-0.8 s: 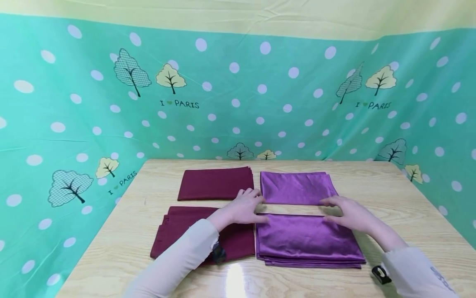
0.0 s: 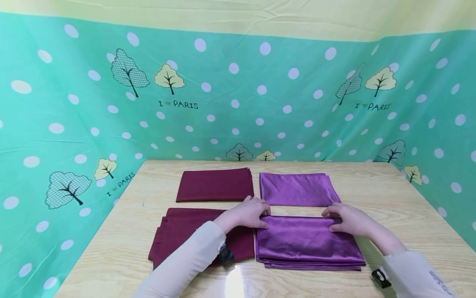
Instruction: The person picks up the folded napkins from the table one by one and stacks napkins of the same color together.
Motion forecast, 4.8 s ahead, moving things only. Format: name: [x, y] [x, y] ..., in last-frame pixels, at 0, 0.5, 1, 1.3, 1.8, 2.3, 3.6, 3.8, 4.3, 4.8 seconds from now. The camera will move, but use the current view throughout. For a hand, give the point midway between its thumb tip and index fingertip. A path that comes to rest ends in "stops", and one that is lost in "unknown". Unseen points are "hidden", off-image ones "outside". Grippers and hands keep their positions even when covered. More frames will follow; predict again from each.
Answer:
folded purple satin napkin: [307, 242] [306, 242] [307, 242] [307, 242] [307, 243] [307, 238] [304, 208] [303, 204] [303, 194] [301, 185]
left hand: [266, 225] [264, 226] [265, 225] [264, 226] [264, 226] [264, 220] [267, 192] [267, 188] [265, 177] [264, 168]
right hand: [324, 225] [323, 226] [325, 228] [326, 227] [329, 229] [335, 222] [334, 190] [334, 186] [333, 175] [330, 164]

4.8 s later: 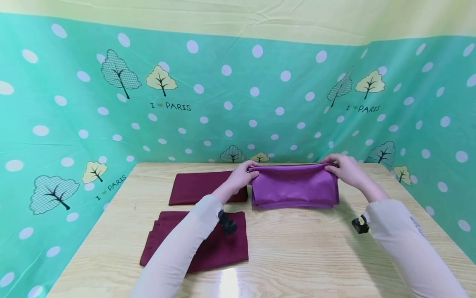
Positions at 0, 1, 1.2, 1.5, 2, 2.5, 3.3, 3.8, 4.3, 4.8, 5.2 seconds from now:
left hand: [258, 170] [257, 170] [257, 171] [257, 173] [257, 175] [258, 175] [257, 176] [254, 176] [249, 175] [245, 176] [243, 181]
right hand: [322, 165] [321, 167] [320, 168] [320, 169] [321, 170] [319, 172] [323, 176] [322, 177] [319, 178] [299, 173] [275, 175]

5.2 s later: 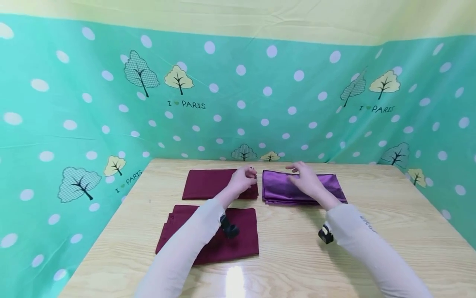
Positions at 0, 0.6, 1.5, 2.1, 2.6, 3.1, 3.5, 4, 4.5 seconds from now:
left hand: [255, 178] [238, 188] [216, 209] [197, 216] [189, 221] [188, 224] [188, 223] [188, 221] [183, 221]
right hand: [285, 173] [261, 190] [244, 211] [240, 215] stops

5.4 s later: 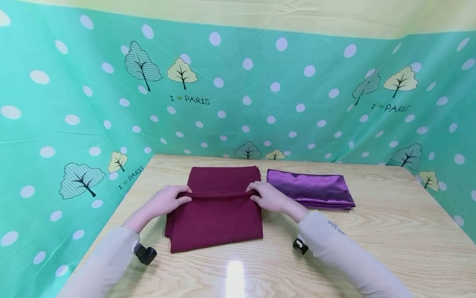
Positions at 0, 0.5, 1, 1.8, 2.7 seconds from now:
folded burgundy napkin: [216, 219] [219, 207] [221, 194] [223, 178] [224, 177]
left hand: [188, 200] [190, 187] [191, 174] [195, 159] [197, 160]
right hand: [245, 197] [248, 185] [250, 173] [250, 160] [250, 165]

